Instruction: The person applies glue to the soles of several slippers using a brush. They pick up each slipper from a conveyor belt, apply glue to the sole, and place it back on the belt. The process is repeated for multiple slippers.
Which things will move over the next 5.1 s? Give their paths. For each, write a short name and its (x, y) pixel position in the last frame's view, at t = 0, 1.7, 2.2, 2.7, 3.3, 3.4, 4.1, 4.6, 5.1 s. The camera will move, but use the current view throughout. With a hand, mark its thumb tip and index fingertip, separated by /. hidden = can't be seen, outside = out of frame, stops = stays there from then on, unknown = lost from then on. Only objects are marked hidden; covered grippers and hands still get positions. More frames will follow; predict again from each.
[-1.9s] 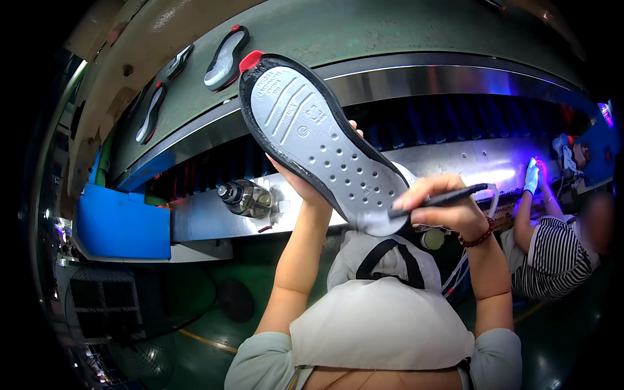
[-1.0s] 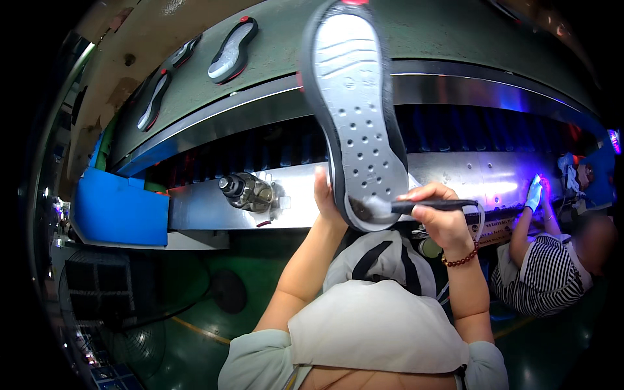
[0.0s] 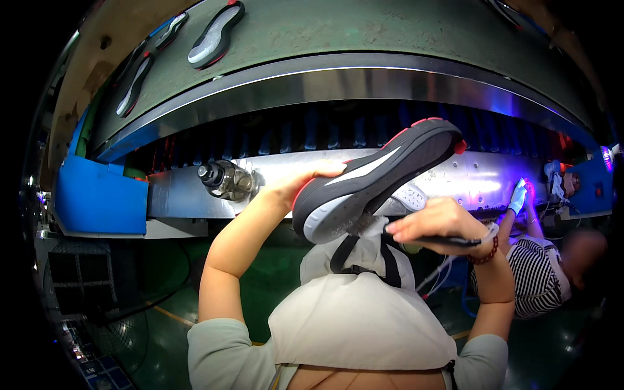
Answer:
black and gray shoe sole with red tip: (375, 180) hidden hidden hidden (359, 176) (361, 177) (351, 174) (344, 171) (352, 173)
black-handled glue brush with hose: (414, 234) (453, 232) (449, 218) (422, 184) (365, 233) (383, 205) (410, 174) (401, 180) (411, 180)
right hand: (410, 244)/(404, 240) (436, 228)/(433, 220) (440, 223)/(436, 215) (418, 185)/(415, 177) (356, 237)/(353, 226) (376, 213)/(372, 203) (406, 174)/(403, 170) (404, 177)/(396, 171) (420, 183)/(415, 175)

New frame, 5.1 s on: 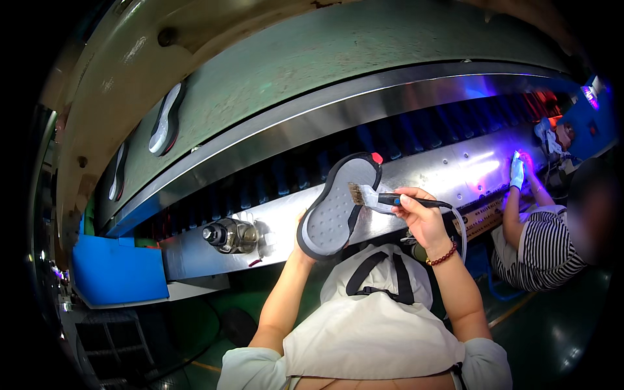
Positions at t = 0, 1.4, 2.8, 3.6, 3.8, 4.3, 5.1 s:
black and gray shoe sole with red tip: (338, 205) (345, 205) (337, 202) (338, 201) (338, 202) (339, 205) (276, 128)
black-handled glue brush with hose: (395, 199) (370, 224) (369, 228) (370, 215) (374, 207) (384, 194) (465, 191)
left hand: (312, 206)/(336, 199) (328, 210)/(354, 207) (310, 207)/(342, 200) (316, 207)/(343, 201) (315, 209)/(341, 201) (310, 213)/(337, 203) (230, 155)/(268, 134)
right hand: (404, 199)/(397, 192) (361, 225)/(359, 209) (371, 237)/(361, 224) (363, 217)/(359, 213) (368, 207)/(362, 202) (389, 190)/(380, 188) (485, 201)/(473, 189)

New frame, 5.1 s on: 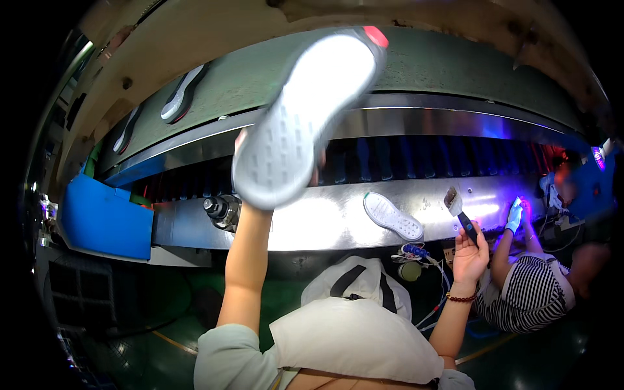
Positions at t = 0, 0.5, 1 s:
black and gray shoe sole with red tip: (304, 117) (286, 57) (286, 57)
black-handled glue brush with hose: (464, 220) (443, 240) (409, 237)
left hand: (252, 131)/(295, 120) (269, 98)/(285, 94) (279, 89)/(294, 87)
right hand: (481, 234)/(472, 220) (458, 253)/(451, 241) (418, 241)/(415, 234)

